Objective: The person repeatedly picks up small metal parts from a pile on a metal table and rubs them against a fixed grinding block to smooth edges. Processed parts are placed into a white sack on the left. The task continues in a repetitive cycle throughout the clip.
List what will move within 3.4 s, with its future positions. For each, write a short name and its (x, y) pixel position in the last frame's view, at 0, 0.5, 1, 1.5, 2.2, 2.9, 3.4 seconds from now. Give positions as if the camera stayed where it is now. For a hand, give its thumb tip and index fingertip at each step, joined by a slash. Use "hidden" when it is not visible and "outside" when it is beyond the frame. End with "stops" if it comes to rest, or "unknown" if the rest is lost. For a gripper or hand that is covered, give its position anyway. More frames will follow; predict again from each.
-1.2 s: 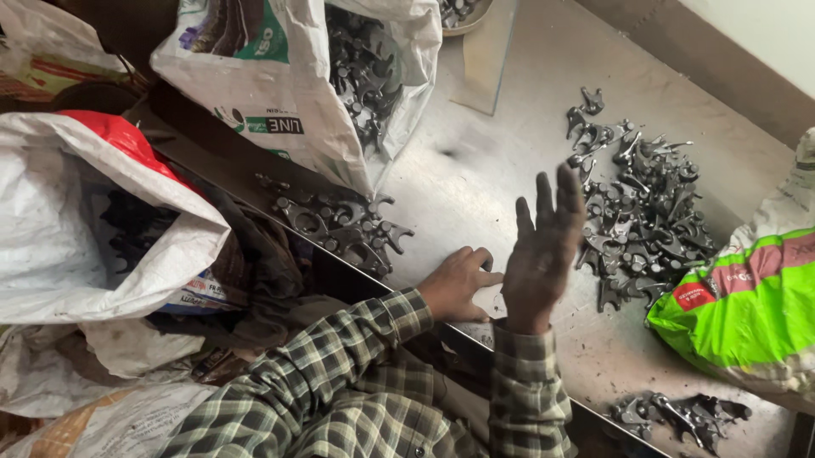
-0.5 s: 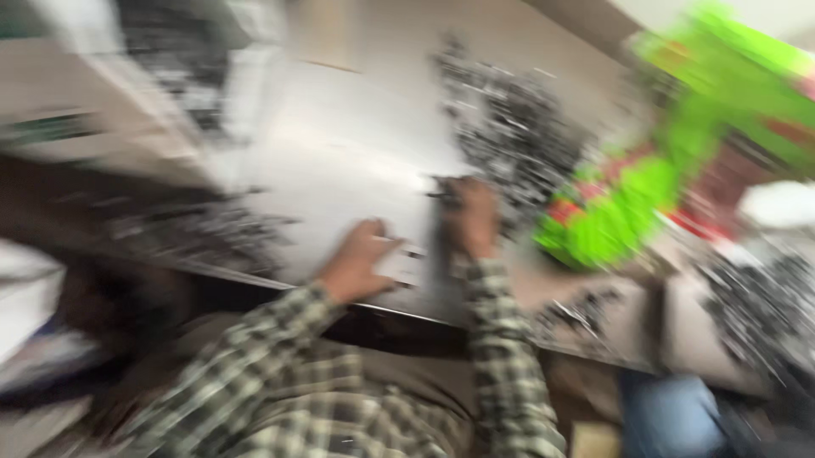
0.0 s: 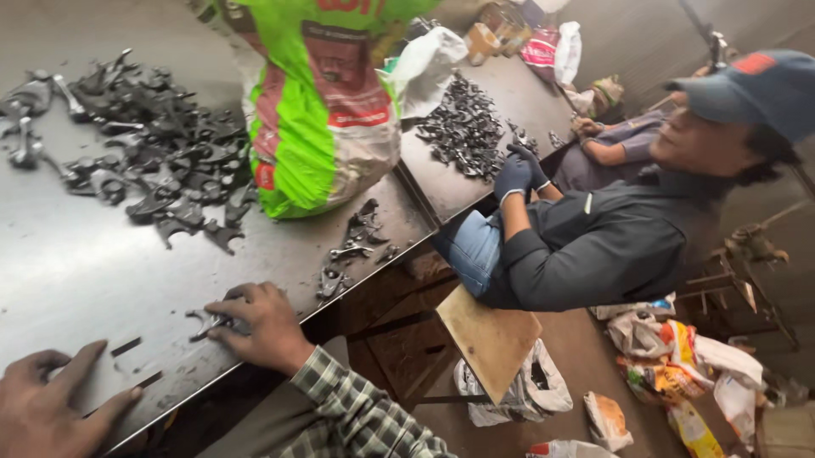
small dark metal shift fork: (211, 324) (211, 323) (178, 338) (176, 343) (164, 347) (172, 342) (167, 337)
left hand: (149, 388)/(106, 330) (149, 383)/(102, 330) (141, 391)/(107, 337) (120, 424)/(85, 349) (148, 378)/(167, 327) (148, 381)/(123, 324) (147, 378)/(114, 329)
right hand: (189, 326)/(185, 293) (202, 333)/(200, 305) (183, 349)/(174, 324) (160, 354)/(152, 322) (141, 350)/(146, 320) (158, 350)/(153, 320) (164, 349)/(162, 324)

